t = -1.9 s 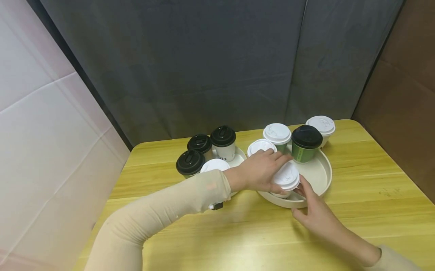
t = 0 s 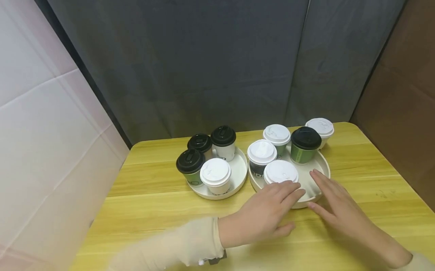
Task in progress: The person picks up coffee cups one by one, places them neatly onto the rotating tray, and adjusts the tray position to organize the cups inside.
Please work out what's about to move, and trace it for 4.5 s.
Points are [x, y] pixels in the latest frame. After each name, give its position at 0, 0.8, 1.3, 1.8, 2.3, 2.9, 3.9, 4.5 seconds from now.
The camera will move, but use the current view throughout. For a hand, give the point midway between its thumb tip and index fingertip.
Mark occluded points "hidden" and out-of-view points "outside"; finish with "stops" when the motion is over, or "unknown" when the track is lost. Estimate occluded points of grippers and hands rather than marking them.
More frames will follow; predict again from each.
white coffee cup with white lid: [280, 178] [280, 180] [279, 180] [273, 177] [268, 173] [263, 167] [261, 161] [261, 159]
dark coffee cup with white lid: [261, 157] [261, 158] [261, 157] [261, 152] [264, 148] [268, 144] [273, 142] [276, 140]
green coffee cup with white lid: [277, 140] [277, 140] [278, 140] [282, 140] [287, 140] [295, 141] [301, 143] [304, 144]
green coffee cup with black lid: [304, 145] [304, 145] [306, 145] [310, 149] [313, 153] [317, 159] [319, 165] [319, 168]
left hand: [288, 207] [295, 223] [294, 224] [285, 223] [279, 219] [266, 211] [254, 203] [251, 199]
right hand: [299, 187] [304, 193] [303, 193] [300, 196] [297, 198] [294, 200] [292, 204] unknown

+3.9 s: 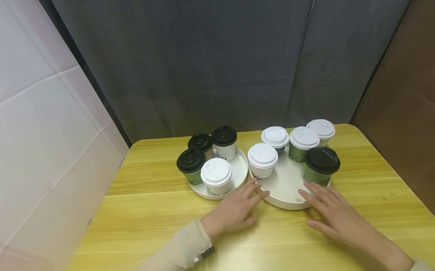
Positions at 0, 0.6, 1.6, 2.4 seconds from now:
left hand: [254, 204] [252, 200] [268, 181] [296, 141]

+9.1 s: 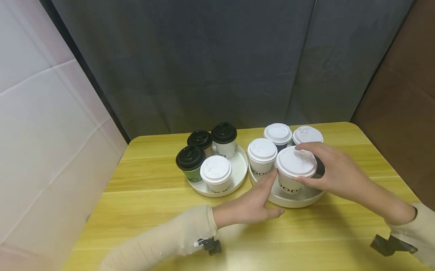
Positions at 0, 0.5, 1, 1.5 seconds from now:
white coffee cup with white lid: [294, 169] [291, 178] [290, 180] [288, 181]
right hand: [286, 164] [283, 174] [282, 177] [280, 178]

